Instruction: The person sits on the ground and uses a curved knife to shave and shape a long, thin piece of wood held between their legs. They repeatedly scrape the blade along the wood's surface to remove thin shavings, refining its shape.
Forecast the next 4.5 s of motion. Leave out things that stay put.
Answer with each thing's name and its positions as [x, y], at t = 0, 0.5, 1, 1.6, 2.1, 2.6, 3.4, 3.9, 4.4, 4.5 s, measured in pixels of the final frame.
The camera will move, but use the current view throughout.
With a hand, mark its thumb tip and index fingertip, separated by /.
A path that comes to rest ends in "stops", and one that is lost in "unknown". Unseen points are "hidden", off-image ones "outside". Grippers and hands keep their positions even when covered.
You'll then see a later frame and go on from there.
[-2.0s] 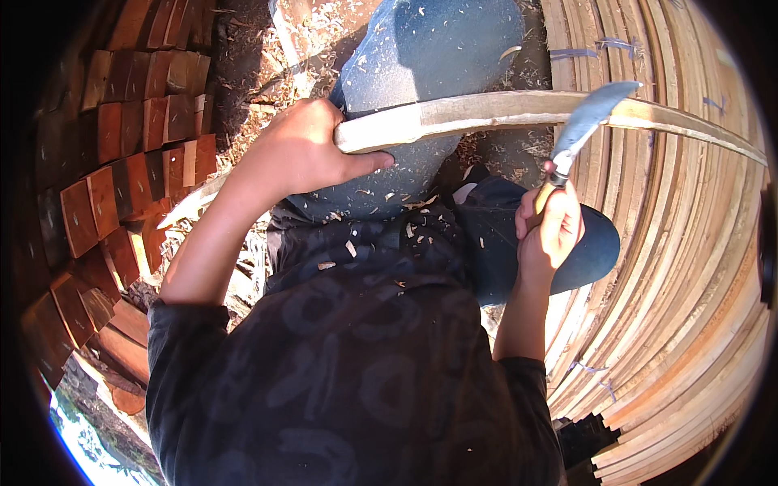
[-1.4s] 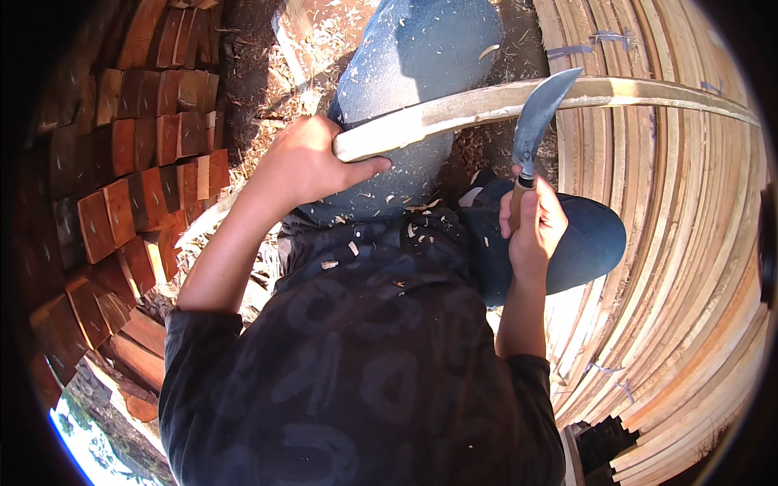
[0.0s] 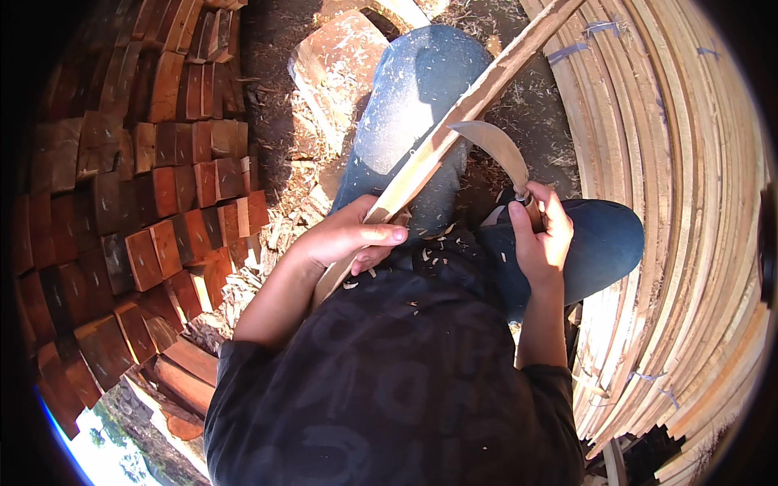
curved knife with wooden handle: [511, 160] [482, 161] [485, 146] [522, 135] [585, 91] [491, 122] [478, 103] [453, 125] [549, 97] [526, 107]
long thin wooden stick: [440, 140] [449, 127] [440, 150] [455, 148] [457, 160] [396, 121] [402, 137] [399, 143] [434, 137] [434, 137]
left hand: [411, 232]/[387, 236] [404, 223]/[386, 230] [408, 229]/[400, 238] [410, 241]/[410, 236] [415, 250]/[401, 239] [363, 213]/[358, 219] [381, 228]/[357, 218] [386, 223]/[362, 220] [392, 237]/[368, 227] [392, 237]/[368, 226]
right hand: [513, 202]/[520, 186] [495, 183]/[515, 183] [499, 172]/[530, 192] [536, 157]/[552, 186] [589, 111]/[599, 149] [498, 142]/[533, 174] [487, 118]/[542, 131] [464, 145]/[517, 161] [554, 122]/[576, 156] [528, 130]/[557, 160]

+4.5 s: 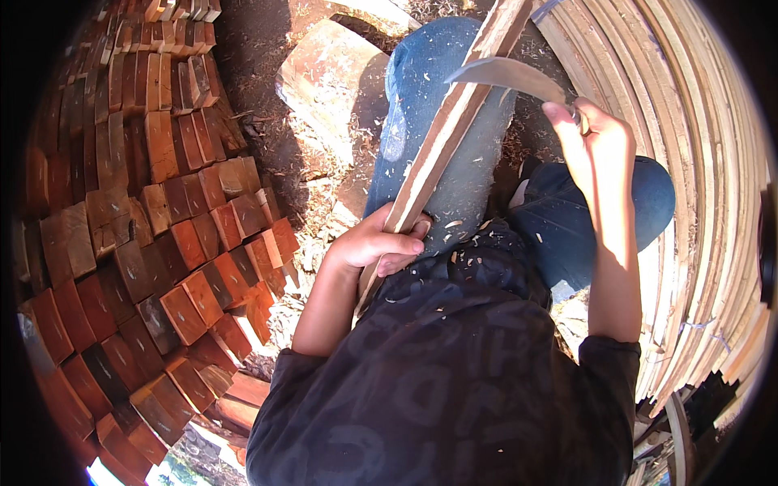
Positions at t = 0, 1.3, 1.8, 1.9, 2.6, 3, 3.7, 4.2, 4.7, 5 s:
curved knife with wooden handle: [530, 80] [538, 75] [581, 137] [584, 145] [514, 197] [504, 156] [514, 127] [449, 192] [492, 201] [506, 189]
long thin wooden stick: [444, 134] [439, 111] [420, 107] [441, 87] [494, 67] [501, 95] [483, 123] [432, 161] [464, 181] [457, 209]
left hand: [424, 247]/[398, 239] [418, 234]/[398, 235] [381, 180]/[384, 215] [403, 152]/[400, 186] [439, 183]/[422, 190] [451, 189]/[449, 192] [438, 219]/[443, 229] [396, 239]/[405, 250] [448, 282]/[435, 274] [450, 287]/[437, 276]
right hand: [538, 105]/[574, 129] [546, 103]/[564, 136] [572, 161]/[566, 196] [578, 164]/[570, 197] [509, 212]/[522, 235] [486, 186]/[501, 199] [459, 166]/[489, 179] [465, 224]/[486, 239] [507, 219]/[551, 234] [520, 210]/[565, 218]

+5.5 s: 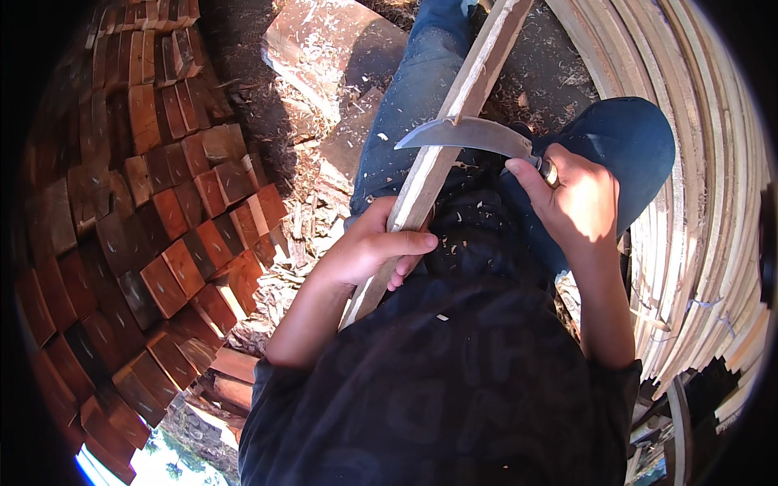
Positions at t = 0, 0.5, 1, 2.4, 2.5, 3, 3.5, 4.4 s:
curved knife with wooden handle: [491, 136] [458, 135] [656, 41] [506, 71] [501, 73] [500, 71] [502, 63] [468, 177]
long thin wooden stick: [438, 156] [440, 163] [436, 158] [439, 145] [438, 143] [440, 147] [441, 143] [450, 144]
left hand: [439, 239]/[414, 238] [443, 243]/[428, 236] [422, 272]/[403, 266] [418, 272]/[410, 265] [417, 272]/[416, 258] [420, 278]/[400, 267] [419, 284]/[410, 268] [432, 258]/[426, 235]
right hand: [507, 161]/[560, 184] [481, 158]/[539, 170] [649, 80]/[662, 120] [527, 94]/[575, 114] [518, 103]/[567, 124] [520, 99]/[562, 122] [523, 91]/[567, 114] [505, 209]/[518, 189]

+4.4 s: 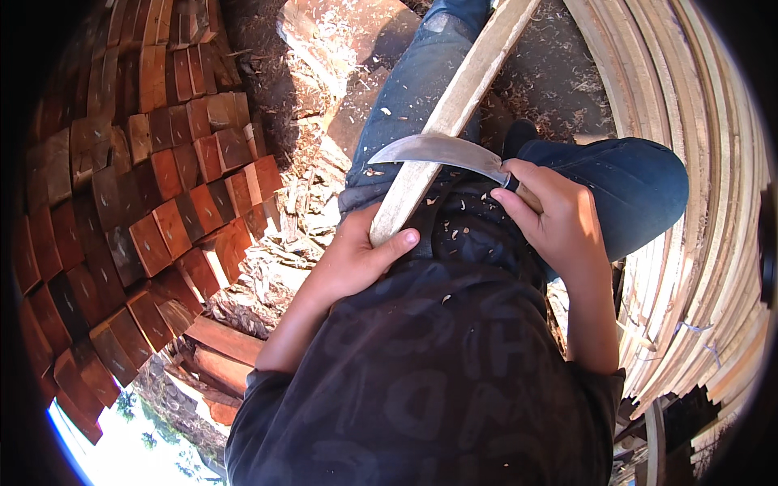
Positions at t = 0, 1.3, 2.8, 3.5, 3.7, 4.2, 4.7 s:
curved knife with wooden handle: [462, 154] [532, 63] [472, 103] [499, 58] [633, 45] [439, 139] [490, 110]
long thin wooden stick: [447, 122] [441, 129] [435, 139] [426, 132] [433, 129] [431, 117] [424, 121]
left hand: [418, 234]/[414, 212] [389, 195]/[396, 240] [391, 191]/[393, 240] [382, 188]/[388, 238] [385, 188]/[388, 238] [397, 170]/[399, 208] [421, 197]/[413, 188]
right hand: [498, 191]/[513, 172] [545, 106]/[572, 117] [491, 136]/[535, 147] [514, 92]/[551, 109] [634, 71]/[639, 93] [454, 169]/[478, 169] [501, 153]/[492, 137]

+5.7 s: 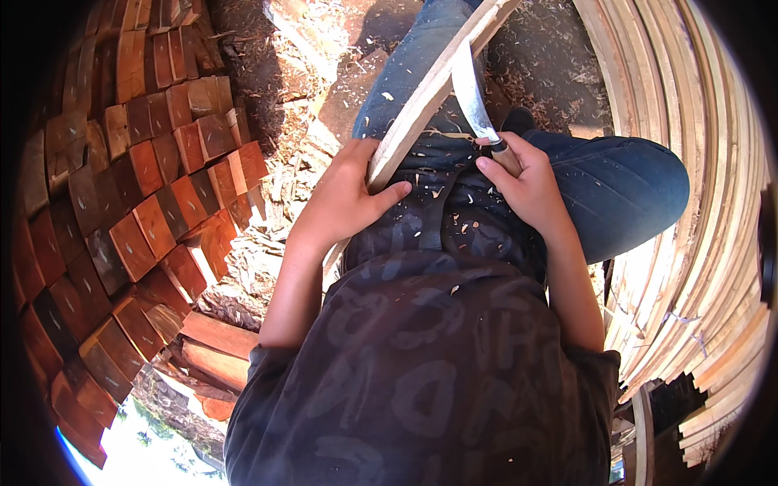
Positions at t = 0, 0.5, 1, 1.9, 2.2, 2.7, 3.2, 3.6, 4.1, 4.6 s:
curved knife with wooden handle: [475, 112] [463, 113] [467, 109] [461, 151] [451, 191] [435, 192] [477, 146] [444, 150] [692, 102] [457, 137]
long thin wooden stick: [419, 107] [406, 107] [406, 105] [433, 127] [437, 144] [432, 146] [444, 127] [447, 125] [437, 136] [448, 114]
left hand: [402, 187]/[379, 145] [355, 198]/[350, 164] [358, 212]/[344, 173] [400, 225]/[391, 209] [401, 233]/[387, 195] [398, 235]/[385, 197] [395, 236]/[383, 210] [396, 235]/[384, 207] [381, 248]/[369, 217] [396, 231]/[380, 214]
right hand: [481, 165]/[484, 145] [476, 164]/[478, 150] [478, 157]/[481, 147] [490, 184]/[505, 165] [477, 225]/[491, 208] [451, 214]/[491, 220] [488, 167]/[532, 182] [459, 175]/[516, 183] [679, 116]/[675, 133] [475, 149]/[527, 160]

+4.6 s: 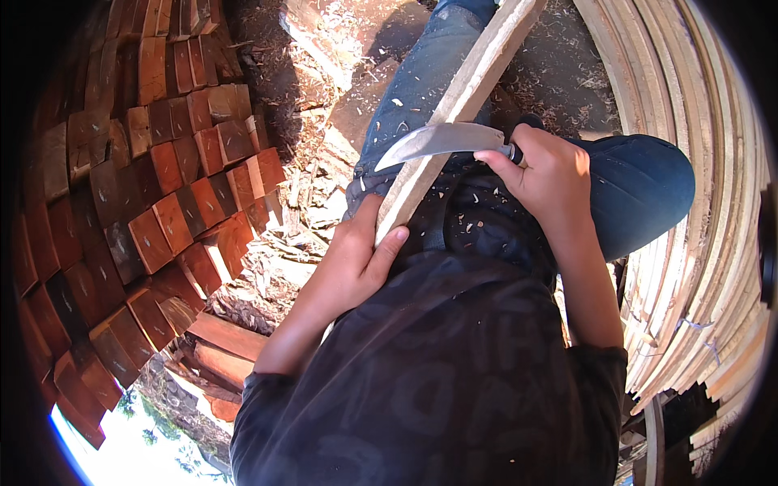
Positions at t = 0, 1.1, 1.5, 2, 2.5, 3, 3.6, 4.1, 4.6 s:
curved knife with wooden handle: [462, 137] [559, 53] [517, 77] [449, 127] [478, 75] [439, 157] [494, 100] [489, 82] [526, 66]
long thin wooden stick: [452, 115] [448, 125] [444, 126] [449, 108] [439, 124] [441, 127] [436, 124] [446, 126] [439, 127]
left hand: [403, 227]/[389, 211] [395, 241]/[383, 225] [392, 228]/[379, 212] [393, 228]/[379, 208] [390, 231]/[376, 210] [395, 230]/[379, 204] [392, 221]/[379, 200] stops
right hand: [478, 148]/[530, 158] [567, 84]/[585, 114] [520, 97]/[564, 118] [481, 137]/[533, 143] [497, 104]/[547, 118] [460, 169]/[514, 174] [499, 127]/[544, 143] [500, 101]/[552, 111] [529, 94]/[570, 117]

